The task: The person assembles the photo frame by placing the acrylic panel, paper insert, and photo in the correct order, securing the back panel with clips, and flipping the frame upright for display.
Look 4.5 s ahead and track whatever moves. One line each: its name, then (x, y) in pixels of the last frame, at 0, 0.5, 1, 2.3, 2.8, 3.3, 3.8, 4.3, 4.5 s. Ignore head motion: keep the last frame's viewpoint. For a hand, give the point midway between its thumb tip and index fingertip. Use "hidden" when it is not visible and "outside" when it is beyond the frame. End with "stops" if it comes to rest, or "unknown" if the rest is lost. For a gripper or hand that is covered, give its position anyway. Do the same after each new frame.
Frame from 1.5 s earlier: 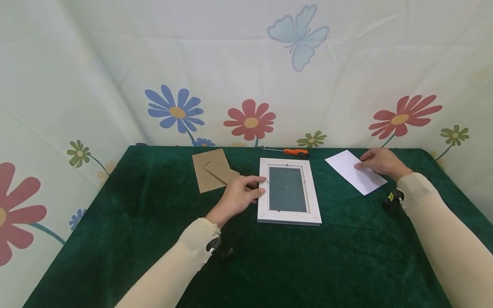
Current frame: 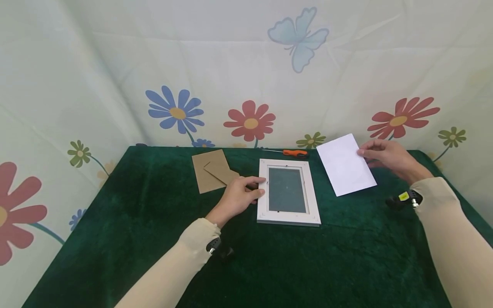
white photo sheet: (346, 164) (335, 157) (319, 153) (293, 162) (291, 169) (288, 175) (287, 178) stops
right hand: (349, 151) (340, 146) (327, 144) (304, 155) (302, 161) (300, 167) (298, 168) (296, 163) (295, 163)

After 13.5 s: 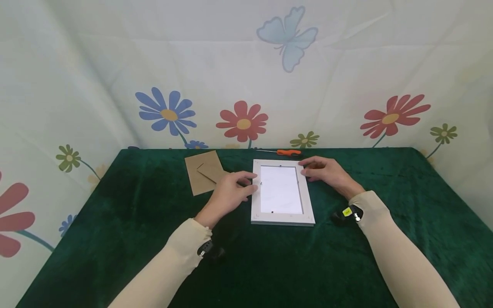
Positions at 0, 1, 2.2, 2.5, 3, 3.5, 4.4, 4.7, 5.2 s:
brown back panel with stand: (205, 173) (205, 173) (205, 173) (206, 173) (207, 174) (208, 174) (210, 166) (219, 162) (237, 159)
left hand: (252, 181) (205, 149) (187, 156) (188, 159) (188, 161) (188, 161) (190, 144) (198, 140) (214, 136)

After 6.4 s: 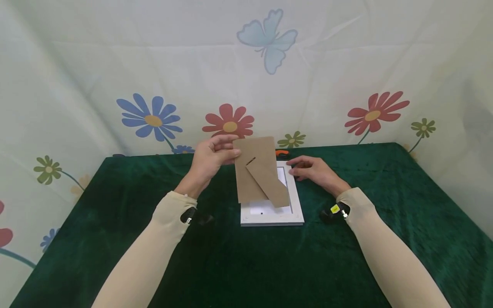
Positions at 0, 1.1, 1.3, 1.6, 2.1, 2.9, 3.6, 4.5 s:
brown back panel with stand: (256, 170) (268, 180) (270, 181) (270, 182) (270, 184) (270, 185) stops
left hand: (234, 145) (248, 154) (249, 156) (250, 157) (250, 158) (251, 162) (251, 166) (251, 167)

